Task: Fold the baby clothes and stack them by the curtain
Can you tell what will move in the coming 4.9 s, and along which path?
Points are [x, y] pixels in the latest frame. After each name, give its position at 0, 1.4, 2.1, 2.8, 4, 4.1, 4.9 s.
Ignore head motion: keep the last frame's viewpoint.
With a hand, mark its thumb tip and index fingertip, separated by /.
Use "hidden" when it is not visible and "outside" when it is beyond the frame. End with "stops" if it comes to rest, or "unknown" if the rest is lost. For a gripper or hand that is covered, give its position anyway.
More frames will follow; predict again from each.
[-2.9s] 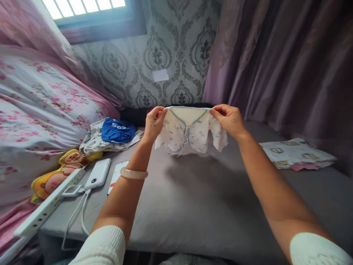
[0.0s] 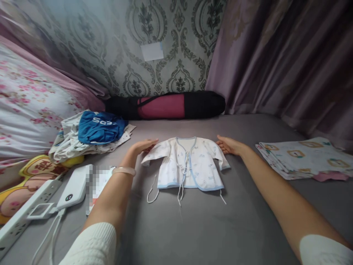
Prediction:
right hand: [216, 137]/[214, 146] [240, 148]/[239, 144] [221, 188]/[218, 173] [227, 184]/[221, 175] [197, 172]/[195, 170] [197, 172]/[195, 172] [187, 166]/[187, 166]

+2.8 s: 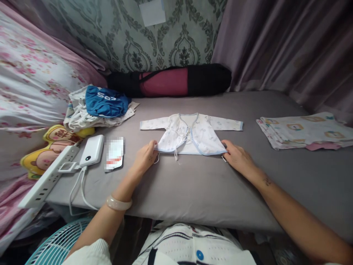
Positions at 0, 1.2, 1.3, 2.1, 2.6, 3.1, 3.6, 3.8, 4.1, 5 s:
left hand: [157, 151]/[159, 147] [181, 145]/[182, 146] [181, 145]/[181, 146] [189, 145]/[191, 148] [187, 140]/[185, 138] [181, 143]/[181, 136] [201, 147]/[200, 143] [215, 157]/[213, 150] [213, 154]/[214, 153] [213, 162]/[213, 164]
right hand: [225, 151]/[220, 144] [198, 142]/[196, 141] [198, 141]/[196, 142] [189, 135]/[189, 135] [196, 134]/[192, 139] [215, 130]/[215, 129] [215, 130]/[212, 129] [213, 129]/[209, 129] [214, 128]/[211, 129] [194, 133]/[196, 125]

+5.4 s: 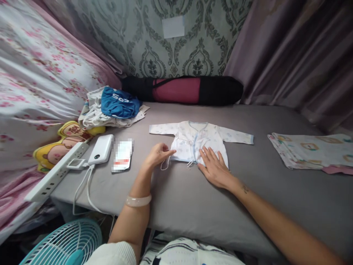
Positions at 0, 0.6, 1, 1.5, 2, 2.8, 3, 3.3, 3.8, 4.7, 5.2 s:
left hand: [175, 151]/[170, 152] [146, 157]/[147, 159] [188, 130]/[188, 126] [176, 148]/[172, 147] [174, 151]/[172, 145] [190, 136]/[193, 135] [189, 136]/[193, 134] [195, 137]/[198, 134] [193, 134]/[196, 132] [201, 141]/[199, 133] [204, 141]/[200, 133]
right hand: [200, 164]/[199, 151] [199, 172]/[197, 158] [202, 171]/[198, 159] [225, 158]/[226, 154] [224, 156]/[222, 155] [196, 134]/[203, 132] [199, 134]/[203, 132] [202, 134]/[200, 136] [199, 134]/[197, 134] [201, 125]/[205, 123] [188, 121]/[186, 121]

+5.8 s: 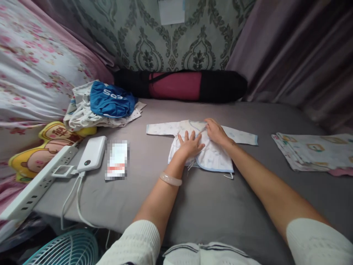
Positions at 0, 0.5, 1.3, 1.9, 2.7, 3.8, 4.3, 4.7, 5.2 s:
left hand: [204, 144]/[201, 134] [194, 142]/[194, 140] [200, 141]/[202, 137] [212, 150]/[207, 139] [206, 141]/[202, 132] [210, 150]/[208, 141] [212, 150]/[208, 141] [213, 149]/[209, 143] [219, 138]/[216, 138]
right hand: [206, 125]/[202, 119] [201, 153]/[204, 142] [194, 187]/[189, 172] [213, 158]/[214, 146] [213, 158]/[214, 146] [251, 135]/[247, 134] [251, 137]/[256, 136] [245, 134]/[245, 133] [248, 123]/[247, 123]

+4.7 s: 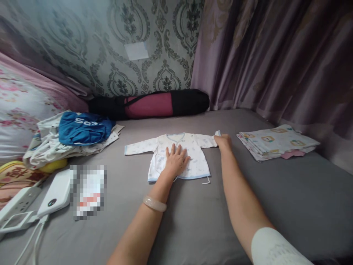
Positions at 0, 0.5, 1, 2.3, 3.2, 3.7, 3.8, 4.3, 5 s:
left hand: [189, 157]/[187, 151] [193, 145]/[191, 146] [199, 146]/[195, 138] [168, 137]/[168, 137] [175, 141]/[176, 140] [174, 143]/[176, 137] [173, 144]/[175, 138] [174, 144]/[177, 141] [173, 145]/[175, 142]
right hand: [215, 138]/[215, 137] [215, 128]/[214, 129] [221, 124]/[216, 123] [191, 130]/[192, 131] [180, 139]/[176, 140] [178, 141]/[176, 137] [176, 142]/[176, 137] [177, 143]/[179, 138] [186, 140]/[191, 135]

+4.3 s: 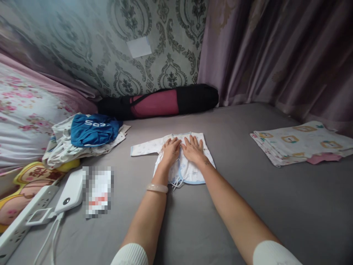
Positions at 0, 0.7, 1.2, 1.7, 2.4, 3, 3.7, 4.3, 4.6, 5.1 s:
left hand: [179, 146]/[182, 141] [179, 146]/[181, 143] [165, 140]/[165, 138] [137, 145]/[137, 143] [137, 151]/[134, 152] [132, 138]/[133, 140] [145, 128]/[148, 131] [177, 136]/[178, 135] [183, 142]/[185, 138] [173, 141]/[176, 138]
right hand: [183, 144]/[185, 138] [192, 141]/[197, 135] [191, 140]/[197, 133] [188, 142]/[195, 135] [188, 145]/[182, 141] [169, 150]/[165, 148] [163, 143]/[163, 141] [192, 136]/[188, 140] [192, 135]/[187, 140] [192, 135]/[190, 137]

